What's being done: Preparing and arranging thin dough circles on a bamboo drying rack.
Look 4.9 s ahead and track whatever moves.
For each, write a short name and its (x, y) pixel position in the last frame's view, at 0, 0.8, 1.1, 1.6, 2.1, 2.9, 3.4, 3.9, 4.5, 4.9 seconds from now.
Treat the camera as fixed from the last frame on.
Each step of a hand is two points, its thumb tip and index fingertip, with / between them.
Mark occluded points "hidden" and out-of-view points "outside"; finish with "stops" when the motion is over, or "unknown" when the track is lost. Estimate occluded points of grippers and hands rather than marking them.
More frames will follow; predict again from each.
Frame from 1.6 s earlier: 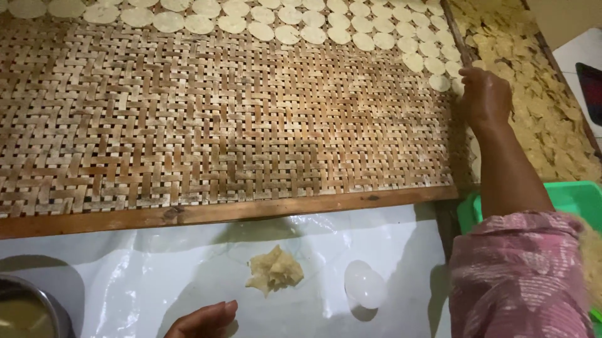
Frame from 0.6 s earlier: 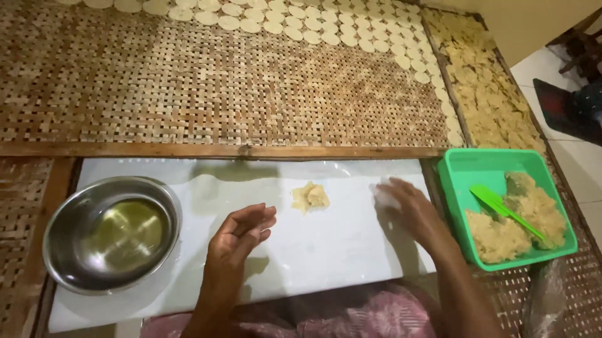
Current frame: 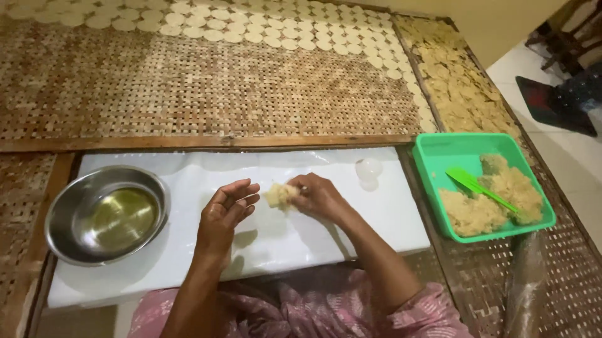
piece of yellow dough: (281, 195) (285, 217) stops
plastic-wrapped wooden rolling pin: (527, 289) (527, 289) (527, 289) hidden hidden (261, 198) (267, 208) (270, 218) (280, 234) (282, 205)
left hand: (245, 202)/(247, 184) (247, 199)/(250, 183) (247, 199)/(249, 183) (224, 212)/(225, 193) (177, 262)/(174, 237) (252, 174)/(243, 138) (248, 184)/(239, 157) (252, 206)/(239, 185) (262, 248)/(246, 215) (254, 229)/(252, 190)
right hand: (289, 201)/(287, 189) (305, 206)/(303, 188) (343, 197)/(348, 177) unknown

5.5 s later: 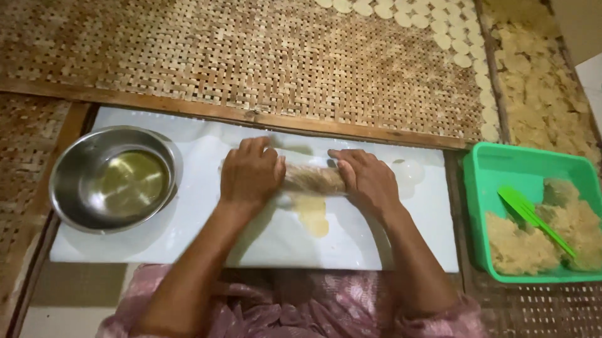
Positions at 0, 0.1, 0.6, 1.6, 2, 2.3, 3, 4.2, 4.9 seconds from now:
plastic-wrapped wooden rolling pin: (306, 178) (305, 183) (307, 191) (306, 189) (307, 201) (310, 212) (312, 232) (309, 215) (310, 197)
left hand: (283, 163)/(271, 159) (281, 169)/(269, 162) (285, 182)/(275, 178) (280, 166)/(280, 127) (285, 188)/(277, 160) (289, 204)/(279, 175) (291, 245)/(282, 209) (290, 189)/(282, 147) (270, 144)/(293, 109)
right hand: (342, 163)/(332, 154) (345, 164)/(335, 151) (343, 174)/(339, 162) (341, 158)/(334, 131) (348, 175)/(339, 150) (354, 192)/(348, 167) (353, 239)/(364, 210) (349, 201)/(347, 176) (350, 175)/(346, 151)

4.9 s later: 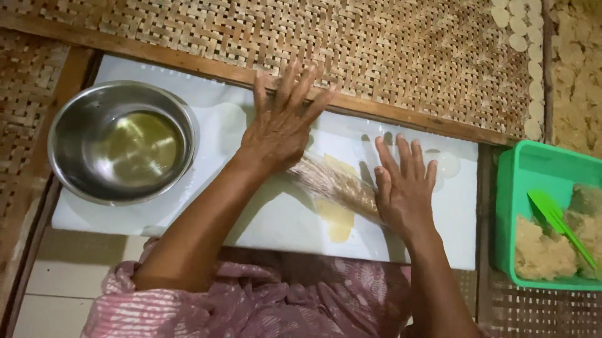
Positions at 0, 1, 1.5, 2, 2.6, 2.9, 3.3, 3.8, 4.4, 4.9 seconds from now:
plastic-wrapped wooden rolling pin: (334, 186) (318, 222) (320, 176) (315, 171) (322, 187) (326, 192) (332, 204) (333, 209) (324, 244) (334, 200)
left hand: (298, 121)/(332, 86) (289, 227)/(279, 180) (281, 201)/(278, 165) (301, 166)/(285, 134) (308, 194)/(291, 151) (309, 204)/(298, 160) (303, 218)/(302, 177) (289, 206)/(305, 180) (298, 252)/(306, 207) (319, 180)/(319, 135)
right hand: (381, 169)/(380, 141) (356, 243)/(370, 208) (352, 194)/(356, 154) (361, 141)/(350, 128) (378, 166)/(373, 143) (382, 183)/(383, 158) (382, 206)/(391, 176) (367, 232)/(388, 196) (358, 267)/(377, 231) (391, 184)/(385, 171)

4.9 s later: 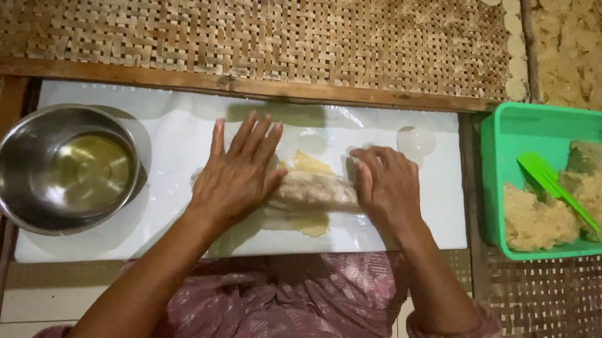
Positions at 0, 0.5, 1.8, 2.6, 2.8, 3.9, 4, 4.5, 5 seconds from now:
plastic-wrapped wooden rolling pin: (303, 191) (303, 184) (308, 205) (298, 151) (290, 131) (301, 201) (299, 192) (296, 190) (297, 224)
left hand: (285, 172)/(278, 126) (282, 161)/(276, 115) (267, 203)/(283, 168) (253, 153)/(267, 121) (247, 150)/(248, 106) (271, 210)/(275, 169) (279, 190)/(273, 144) (277, 183)/(260, 148) (273, 231)/(256, 191)
right hand: (360, 166)/(354, 153) (351, 149)/(342, 129) (357, 235)/(361, 196) (352, 195)/(361, 162) (319, 235)/(321, 221) (342, 191)/(342, 159) (340, 171)/(340, 140) (334, 171)/(331, 140) (336, 210)/(342, 173)

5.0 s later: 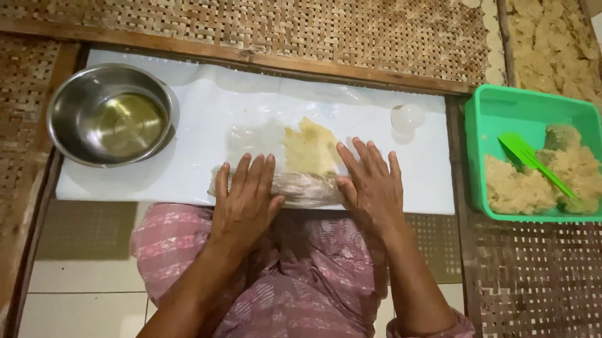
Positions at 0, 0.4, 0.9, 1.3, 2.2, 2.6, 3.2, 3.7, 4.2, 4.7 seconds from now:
plastic-wrapped wooden rolling pin: (303, 190) (302, 185) (322, 124) (306, 131) (307, 141) (302, 146) (300, 156) (297, 169) (302, 182) (301, 171)
left hand: (281, 198)/(269, 157) (266, 193)/(273, 153) (292, 119)/(306, 93) (275, 128)/(289, 96) (287, 104)/(289, 84) (278, 117)/(273, 90) (271, 149)/(259, 116) (267, 184)/(255, 147) (254, 191)/(259, 154) (278, 168)/(260, 126)
right hand: (337, 178)/(342, 147) (335, 205)/(333, 166) (351, 150)/(356, 115) (332, 161)/(339, 124) (338, 159)/(340, 137) (338, 145)/(339, 127) (336, 154)/(335, 132) (336, 177)/(336, 151) (337, 199)/(336, 164) (331, 168)/(334, 140)

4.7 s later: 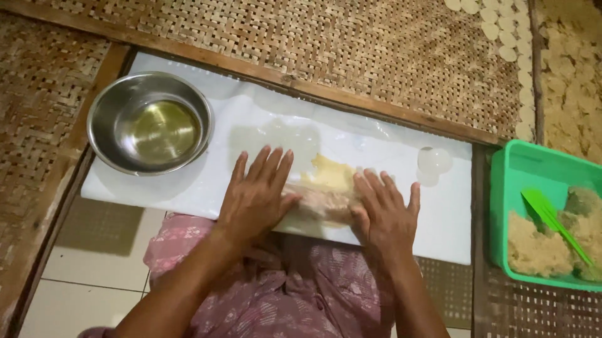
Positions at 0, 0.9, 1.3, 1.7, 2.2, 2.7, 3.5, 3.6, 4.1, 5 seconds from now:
plastic-wrapped wooden rolling pin: (323, 202) (323, 163) (323, 195) (325, 198) (324, 196) (330, 153) (325, 172) (325, 175) (325, 191) (323, 204)
left hand: (299, 195)/(287, 151) (307, 139)/(306, 101) (294, 212)/(294, 175) (286, 205)/(294, 180) (305, 210)/(295, 173) (318, 124)/(318, 82) (303, 160)/(293, 127) (302, 167)/(291, 134) (289, 206)/(292, 162) (303, 205)/(289, 161)
right hand: (353, 204)/(359, 174) (350, 155)/(358, 122) (358, 182)/(354, 162) (339, 156)/(333, 153) (344, 201)/(351, 181) (358, 129)/(364, 108) (356, 158)/(351, 131) (357, 162)/(350, 137) (345, 210)/(350, 169) (353, 193)/(348, 164)

